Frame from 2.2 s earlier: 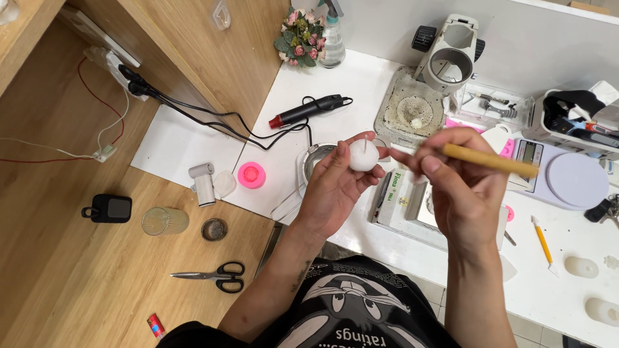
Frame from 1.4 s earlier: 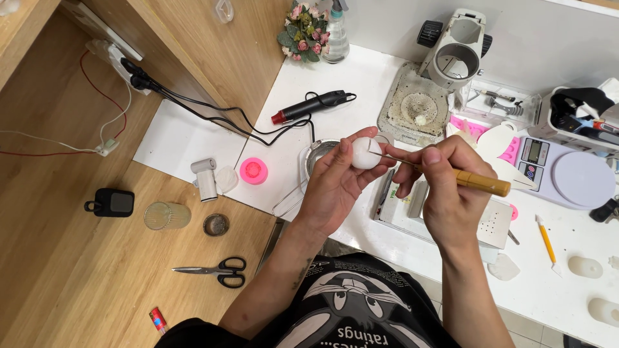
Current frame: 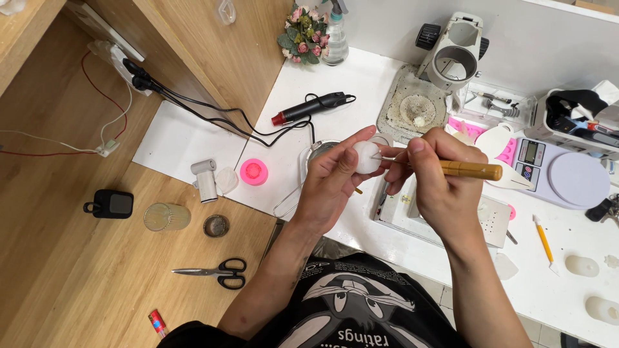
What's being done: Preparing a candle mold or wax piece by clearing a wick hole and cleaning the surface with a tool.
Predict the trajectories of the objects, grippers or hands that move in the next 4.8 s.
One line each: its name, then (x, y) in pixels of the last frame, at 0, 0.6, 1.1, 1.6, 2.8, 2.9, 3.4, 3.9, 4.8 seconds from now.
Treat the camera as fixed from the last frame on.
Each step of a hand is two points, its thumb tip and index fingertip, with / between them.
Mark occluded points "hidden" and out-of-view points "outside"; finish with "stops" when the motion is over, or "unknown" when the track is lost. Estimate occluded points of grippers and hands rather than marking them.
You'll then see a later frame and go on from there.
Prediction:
white wax candle: (367, 157) (367, 152) (374, 161) (352, 156) (338, 175) (337, 173) (339, 173) (336, 179) (345, 167)
wooden-handled awl: (445, 167) (418, 156) (501, 172) (502, 175) (408, 180) (409, 181) (405, 177) (408, 174) (404, 192)
left hand: (351, 152)/(373, 130) (385, 166)/(368, 133) (401, 174)/(378, 138) (366, 154)/(371, 140) (368, 168)/(372, 165) (365, 166)/(372, 160) (361, 167)/(365, 166) (365, 174)/(366, 173) (323, 159)/(355, 147)
right hand: (416, 138)/(415, 171) (437, 142)/(420, 148) (482, 165)/(477, 166) (478, 163)/(477, 163) (376, 178)/(375, 180) (377, 180)/(375, 181) (390, 179)/(388, 195) (372, 183)/(372, 178) (366, 168)/(367, 164)

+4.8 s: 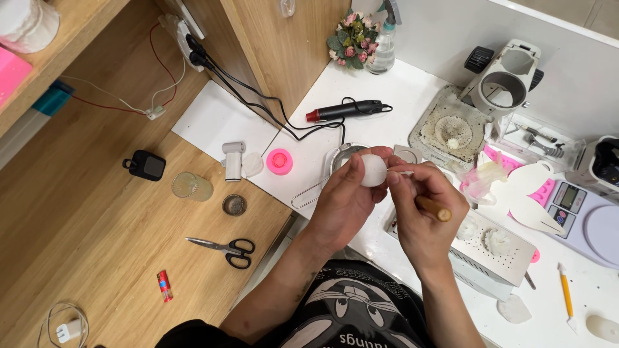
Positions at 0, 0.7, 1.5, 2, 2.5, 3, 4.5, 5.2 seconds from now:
white wax candle: (372, 170) (378, 174) (378, 166) (385, 170) (378, 162) (344, 182) (272, 197) (346, 162)
wooden-handled awl: (428, 206) (421, 208) (487, 223) (524, 223) (431, 204) (441, 201) (364, 173) (399, 187)
left hand: (352, 158)/(386, 153) (369, 168)/(399, 153) (360, 153)/(387, 144) (403, 188)/(387, 145) (375, 167)/(385, 144) (372, 175)/(376, 167) (276, 183)/(282, 184) (333, 146)/(350, 140)
right hand: (394, 175)/(395, 171) (390, 176)/(391, 175) (499, 199)/(463, 209) (512, 196)/(471, 209) (397, 181)/(397, 175) (402, 179)/(395, 183) (375, 173)/(378, 175) (373, 168)/(374, 165)

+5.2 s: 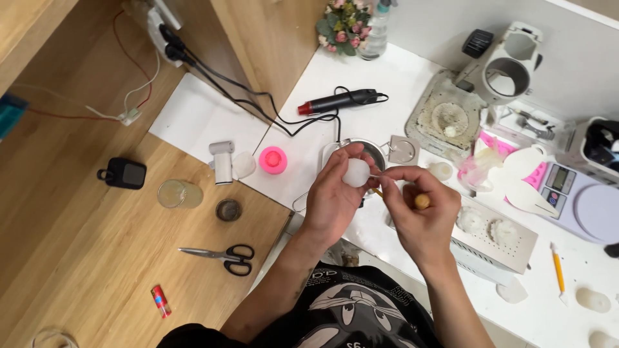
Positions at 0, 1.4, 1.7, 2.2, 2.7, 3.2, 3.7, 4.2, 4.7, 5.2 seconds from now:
white wax candle: (356, 173) (387, 175) (388, 171) (395, 170) (390, 168) (406, 180) (408, 178) (425, 187) (420, 184) (386, 164)
wooden-handled awl: (416, 200) (408, 202) (419, 196) (415, 202) (538, 196) (502, 201) (484, 182) (471, 184) (460, 186) (449, 188)
left hand: (341, 157)/(360, 150) (375, 161)/(397, 151) (373, 156)/(391, 149) (388, 164)/(400, 153) (370, 150)/(397, 149) (385, 165)/(410, 161) (419, 196)/(408, 157) (433, 202)/(428, 165) (430, 198)/(421, 163) (389, 172)/(386, 150)
right hand: (386, 180)/(387, 176) (399, 173)/(403, 175) (398, 173)/(404, 167) (405, 171)/(410, 174) (523, 177)/(506, 192) (490, 179)/(476, 187) (489, 164)/(479, 177) (447, 174)/(442, 184) (444, 178)/(443, 180) (436, 173)/(426, 178)

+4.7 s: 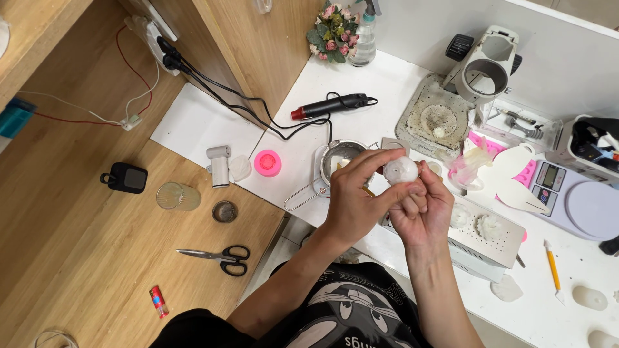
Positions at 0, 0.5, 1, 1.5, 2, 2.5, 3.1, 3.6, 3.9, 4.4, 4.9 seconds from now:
white wax candle: (400, 171) (371, 156) (367, 161) (381, 158) (385, 163) (382, 161) (374, 176) (403, 195) (395, 194) (365, 187) (327, 134)
wooden-handled awl: (439, 172) (430, 175) (392, 183) (388, 186) (388, 183) (391, 178) (383, 190) (410, 210) (402, 209) (375, 205) (405, 216)
left hand: (410, 184)/(400, 151) (373, 163)/(371, 143) (375, 169)/(370, 146) (386, 164)/(389, 144) (389, 170)/(396, 154) (391, 169)/(387, 147) (367, 156)/(368, 155) (341, 163)/(348, 158) (371, 170)/(373, 156) (377, 189)/(379, 190) (320, 113)/(342, 136)
right hand: (428, 169)/(427, 170) (417, 162)/(408, 167) (410, 165)/(408, 168) (402, 165)/(392, 173) (405, 161)/(391, 168) (407, 159)/(407, 163) (396, 172)/(392, 180) (422, 194)/(420, 203) (415, 195)/(412, 200) (391, 194)/(396, 200) (423, 204)/(417, 210)

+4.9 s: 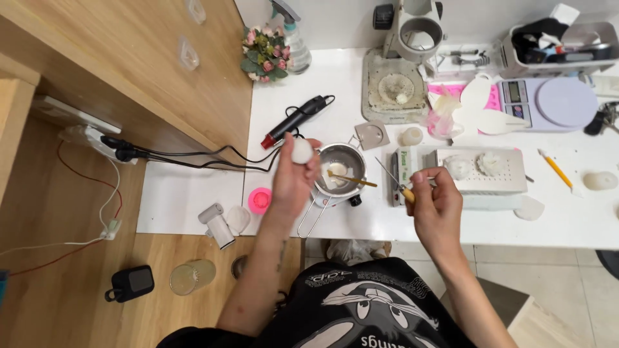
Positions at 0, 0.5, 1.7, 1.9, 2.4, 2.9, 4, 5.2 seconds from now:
white wax candle: (301, 151) (341, 158) (205, 172) (205, 170) (288, 172) (325, 174) (367, 168) (375, 168)
wooden-handled awl: (406, 192) (361, 193) (523, 171) (531, 175) (434, 201) (408, 206) (387, 208) (375, 200)
left hand: (285, 135)/(315, 146) (323, 146)/(358, 139) (181, 169)/(213, 151) (182, 167)/(215, 149) (274, 165)/(298, 159) (320, 172)/(333, 157) (359, 174)/(363, 147) (373, 178)/(378, 153)
right hand: (417, 175)/(413, 182) (364, 170)/(360, 160) (537, 152)/(524, 165) (535, 159)/(526, 166) (442, 180)/(435, 182) (413, 183)/(408, 185) (393, 188)/(390, 194) (383, 179)/(384, 188)

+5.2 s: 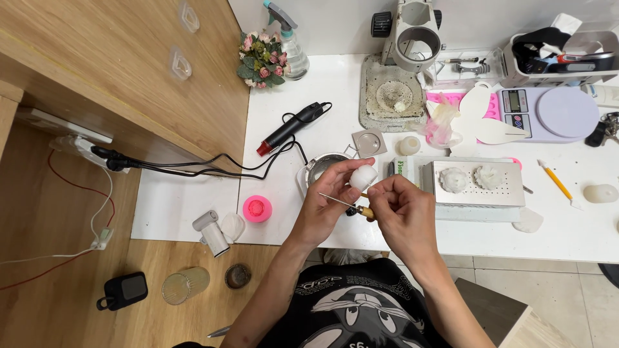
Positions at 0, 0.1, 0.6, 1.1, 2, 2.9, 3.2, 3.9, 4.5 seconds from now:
white wax candle: (363, 178) (364, 177) (359, 176) (363, 176) (331, 163) (345, 165) (348, 166) stops
wooden-handled awl: (363, 210) (364, 209) (362, 213) (364, 205) (430, 185) (412, 159) (412, 160) (406, 152) (403, 149)
left hand: (359, 189)/(366, 162) (360, 189)/(367, 163) (356, 186)/(362, 161) (360, 187)/(363, 163) (320, 166)/(327, 145) (328, 163)/(345, 156) (331, 164)/(344, 159) (336, 166)/(348, 156) (335, 171)/(347, 157)
right hand: (371, 189)/(372, 197) (373, 189)/(372, 196) (366, 191)/(371, 187) (373, 185)/(374, 190) (420, 192)/(424, 163) (392, 159)/(390, 152) (393, 159)/(390, 153) (385, 152)/(383, 153) (380, 154)/(376, 157)

